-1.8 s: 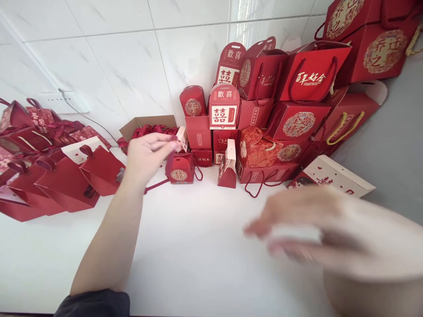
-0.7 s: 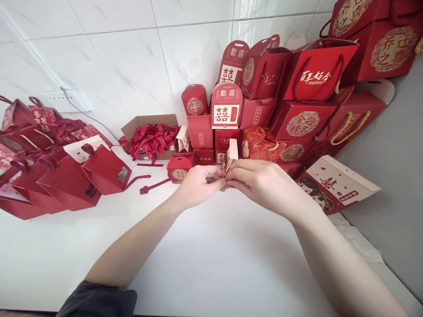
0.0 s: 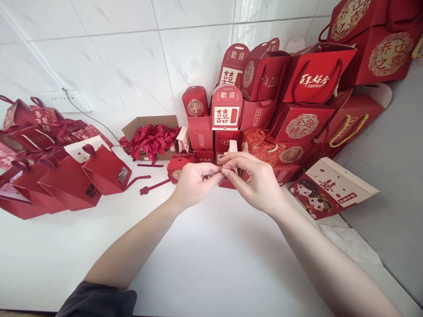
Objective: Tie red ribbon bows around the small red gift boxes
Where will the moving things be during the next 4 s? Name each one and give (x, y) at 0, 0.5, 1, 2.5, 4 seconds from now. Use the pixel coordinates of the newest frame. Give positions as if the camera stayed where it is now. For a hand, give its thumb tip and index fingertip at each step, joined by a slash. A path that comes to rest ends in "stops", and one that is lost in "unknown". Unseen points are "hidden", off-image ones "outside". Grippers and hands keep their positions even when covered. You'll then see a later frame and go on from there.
small red gift box with gold emblem: (177, 168) (177, 168) (177, 168) (177, 168) (200, 183)
dark red handle strap: (221, 169) (146, 151) hidden hidden hidden
dark red handle strap: (137, 179) (137, 179) (137, 179) (155, 163) (155, 175)
left hand: (227, 175)/(228, 178) (149, 154)/(148, 147) (171, 131)/(173, 128) (156, 174)/(161, 160) (161, 190)/(156, 186)
right hand: (228, 171)/(225, 175) (191, 222)/(188, 225) (192, 221)/(188, 222) (193, 221)/(189, 223) (200, 188)/(198, 174)

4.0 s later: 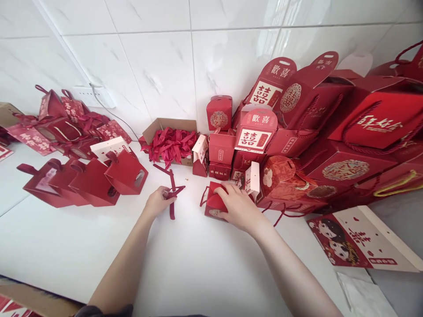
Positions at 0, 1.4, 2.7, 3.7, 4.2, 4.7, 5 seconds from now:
dark red strap with flower-shaped end: (176, 191) (171, 198) (174, 183) (188, 178) (172, 174) (175, 166) (176, 165)
dark red handle strap: (172, 183) (173, 180) (173, 177) (185, 174) (172, 169) hidden hidden
dark red handle strap: (161, 169) (161, 169) (161, 169) (161, 169) (172, 167) hidden hidden
left hand: (175, 198)/(171, 192) (157, 205)/(151, 215) (172, 192)/(173, 192) (189, 183)/(188, 179) (171, 176)/(177, 169) (172, 170)/(176, 164) (173, 153)/(179, 152)
right hand: (217, 210)/(216, 194) (230, 216)/(223, 200) (225, 216)/(224, 201) (226, 215)/(224, 200) stops

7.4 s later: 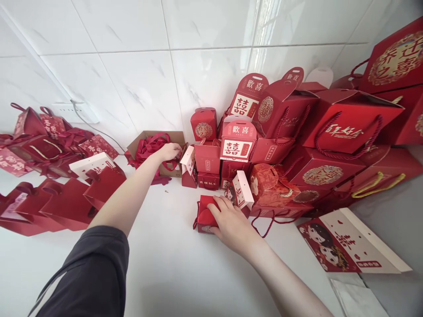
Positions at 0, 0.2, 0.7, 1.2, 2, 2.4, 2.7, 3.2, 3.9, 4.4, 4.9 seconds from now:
small red gift box with gold emblem: (208, 215) (208, 214) (207, 212) (207, 212) (208, 211) (207, 211) (207, 213) (218, 206) stops
gold handle strap: hidden hidden hidden hidden hidden hidden (172, 137) (242, 236) (270, 281) (247, 222) (245, 220)
pile of red ribbons: (151, 150) (152, 150) (151, 151) (160, 153) stops
left hand: (179, 151)/(181, 152) (181, 156)/(179, 153) (174, 157)/(169, 151) (168, 142)/(164, 142) unknown
right hand: (212, 227)/(209, 209) (212, 226)/(209, 208) (212, 224)/(208, 206) (212, 224)/(209, 206) (212, 224)/(208, 206) (211, 225)/(209, 206) (209, 226)/(208, 208) (257, 212)/(245, 205) (284, 250)/(264, 242) (251, 238)/(255, 227) (255, 225)/(252, 227)

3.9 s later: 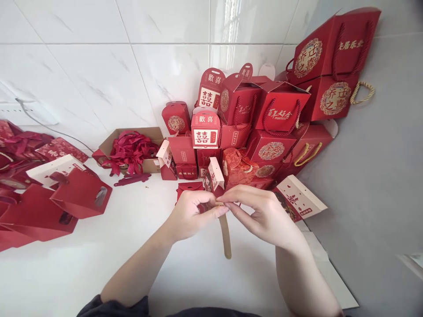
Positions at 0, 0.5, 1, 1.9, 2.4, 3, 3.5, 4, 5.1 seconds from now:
small red gift box with gold emblem: (189, 190) (189, 190) (189, 190) (189, 190) (189, 190) (191, 195) (166, 184) stops
red and white gift box with cartoon couple: (213, 178) (213, 178) (213, 178) (213, 178) (213, 178) (213, 178) (213, 178) (212, 179) (204, 200)
gold handle strap: (225, 231) (211, 195) (211, 195) (208, 194) (216, 196) (223, 190) (228, 187) (231, 200) (207, 190)
left hand: (227, 209)/(217, 217) (206, 197)/(203, 206) (206, 197)/(210, 200) (209, 197)/(211, 210) (214, 199)/(215, 203) (211, 208)/(210, 191) (198, 183)/(199, 170) (216, 177)/(217, 175) (200, 188)/(195, 201)
right hand: (233, 206)/(219, 204) (211, 204)/(215, 197) (218, 197)/(215, 198) (216, 194)/(211, 197) (223, 197)/(219, 194) (240, 191)/(235, 189) (257, 183)/(252, 183) (255, 197)/(250, 201) (206, 192)/(216, 194)

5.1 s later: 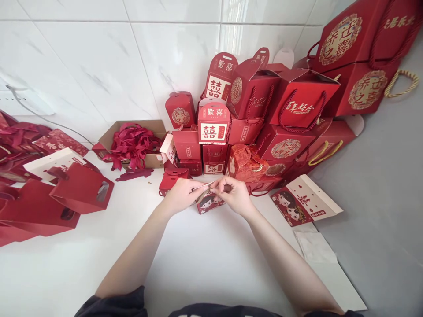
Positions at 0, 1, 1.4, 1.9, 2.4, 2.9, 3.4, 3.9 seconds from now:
red and white gift box with cartoon couple: (210, 198) (210, 197) (213, 196) (210, 203) (217, 213) (218, 214) (218, 230) (220, 227)
gold handle strap: (214, 188) (209, 192) (202, 199) (188, 179) (188, 208) (222, 179) (212, 190) (210, 196)
left hand: (207, 187)/(201, 200) (206, 189)/(213, 192) (200, 195)/(217, 189) (209, 189)/(210, 189) (215, 206)/(205, 209) (217, 204)/(216, 207) (209, 209)/(207, 206) (207, 211)/(205, 205)
right hand: (213, 191)/(224, 193) (216, 187)/(212, 185) (217, 181)/(216, 183) (213, 186)/(212, 189) (214, 206)/(201, 205) (228, 188)/(218, 183) (224, 187)/(221, 190) (218, 200)/(216, 203)

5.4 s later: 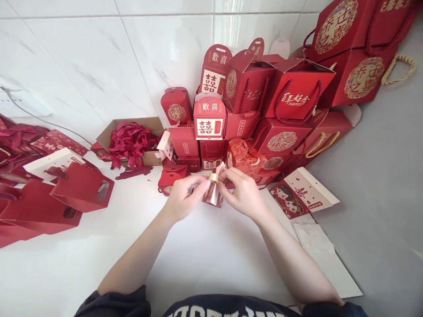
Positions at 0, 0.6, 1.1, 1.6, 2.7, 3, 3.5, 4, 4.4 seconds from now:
red and white gift box with cartoon couple: (214, 189) (207, 203) stops
gold handle strap: (213, 178) (202, 181) (213, 178) (214, 181) (213, 181) (213, 181) (212, 183) (211, 179) (208, 174)
left hand: (208, 183)/(212, 182) (211, 190)/(211, 176) (212, 191)/(213, 190) (211, 190)/(212, 192) (212, 193)/(213, 191) (214, 193)/(211, 192) (207, 190)/(208, 193) (211, 189)/(210, 191) (208, 183)/(207, 188)
right hand: (222, 184)/(222, 186) (211, 187)/(212, 183) (213, 182)/(217, 188) (214, 192)/(215, 186) (218, 191)/(215, 186) (219, 190)/(215, 186) (219, 190)/(212, 184) (220, 188)/(216, 186) (216, 186)/(212, 187)

